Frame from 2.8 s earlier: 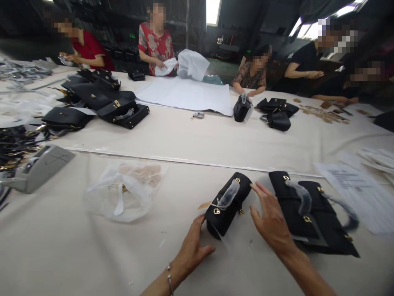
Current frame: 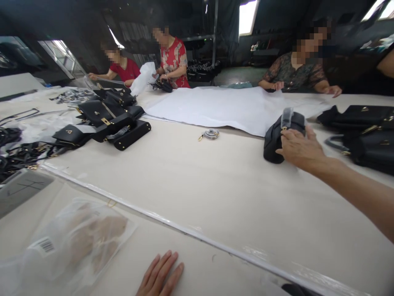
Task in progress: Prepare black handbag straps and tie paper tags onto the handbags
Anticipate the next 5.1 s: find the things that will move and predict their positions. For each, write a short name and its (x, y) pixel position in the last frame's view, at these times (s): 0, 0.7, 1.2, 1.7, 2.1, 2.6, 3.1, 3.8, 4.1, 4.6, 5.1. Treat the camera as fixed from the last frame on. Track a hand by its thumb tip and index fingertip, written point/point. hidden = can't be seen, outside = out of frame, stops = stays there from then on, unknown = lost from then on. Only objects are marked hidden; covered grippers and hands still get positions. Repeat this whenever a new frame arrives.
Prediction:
black handbag with wrapped handle: (283, 137) outside (128, 279) hidden hidden hidden hidden hidden hidden hidden hidden
white protective sheet: hidden hidden (238, 238) outside hidden outside outside hidden hidden hidden hidden
white protective sheet: hidden outside (239, 253) stops
right hand: (277, 147)/(281, 139) outside (237, 189)/(230, 201) outside unknown

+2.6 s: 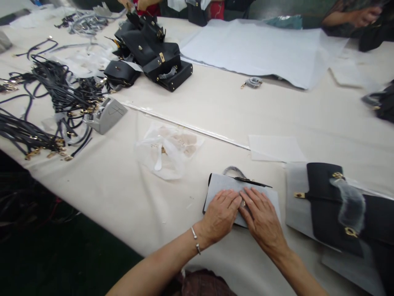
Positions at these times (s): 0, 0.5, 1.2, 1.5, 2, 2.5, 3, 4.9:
black handbag with wrapped handle: (239, 200) (239, 202) (241, 201) (244, 200) (248, 200) (250, 201) (246, 199) hidden
white protective sheet: (241, 200) (240, 206) (249, 210) (248, 211) (245, 211) (247, 216) (249, 217) hidden
left hand: (237, 211)/(243, 199) (238, 202)/(238, 190) (244, 204)/(239, 190) (242, 203)/(233, 190) (241, 203)/(227, 191) (234, 201)/(234, 195) (234, 201)/(236, 197) (175, 156)/(174, 154)
right hand: (242, 208)/(239, 193) (245, 206)/(244, 193) (247, 186)/(242, 183) (248, 199)/(244, 196) (246, 207)/(243, 203) (247, 213)/(242, 203) (242, 203)/(245, 207) unknown

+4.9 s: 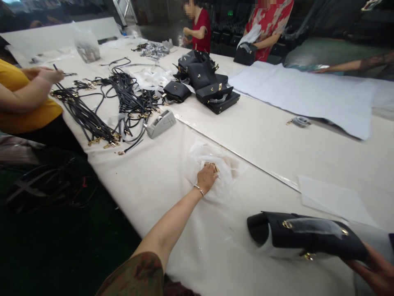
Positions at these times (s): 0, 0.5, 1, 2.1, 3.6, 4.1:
brown paper tag: hidden (200, 172) (237, 257) (259, 285) (295, 262) (287, 247)
left hand: (216, 175)/(216, 173) (207, 182)/(203, 186) (236, 218)/(228, 220) (267, 278)/(260, 278) (297, 240)/(286, 235) (282, 268)/(297, 264)

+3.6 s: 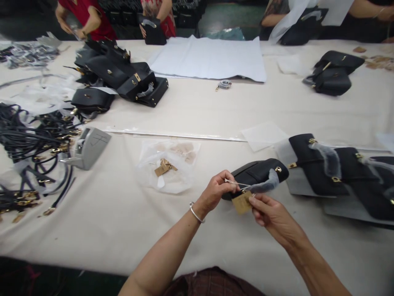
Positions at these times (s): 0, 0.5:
brown paper tag: (243, 202) (236, 194)
left hand: (237, 186)/(232, 186) (238, 212)/(244, 203)

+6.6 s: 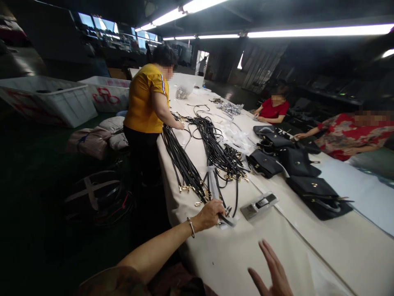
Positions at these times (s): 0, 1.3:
black strap in translucent sleeve: (217, 200) (249, 232)
left hand: (217, 213)/(224, 218) (238, 221)/(246, 219)
right hand: (244, 256)/(249, 232) (267, 265)/(257, 268)

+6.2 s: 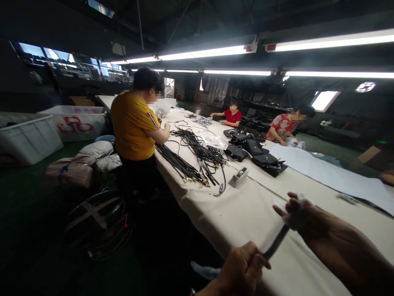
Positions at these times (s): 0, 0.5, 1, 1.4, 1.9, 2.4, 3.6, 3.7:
black strap in translucent sleeve: (284, 230) (259, 265) (276, 250) (284, 213) (267, 230) (268, 263) (266, 284) (270, 279)
left hand: (264, 255)/(268, 264) (246, 262)/(246, 257) (260, 232)/(267, 242) (274, 232)/(286, 247) (278, 269)/(277, 278) (258, 275)/(261, 265) (246, 267)/(245, 275) (250, 267)/(249, 271)

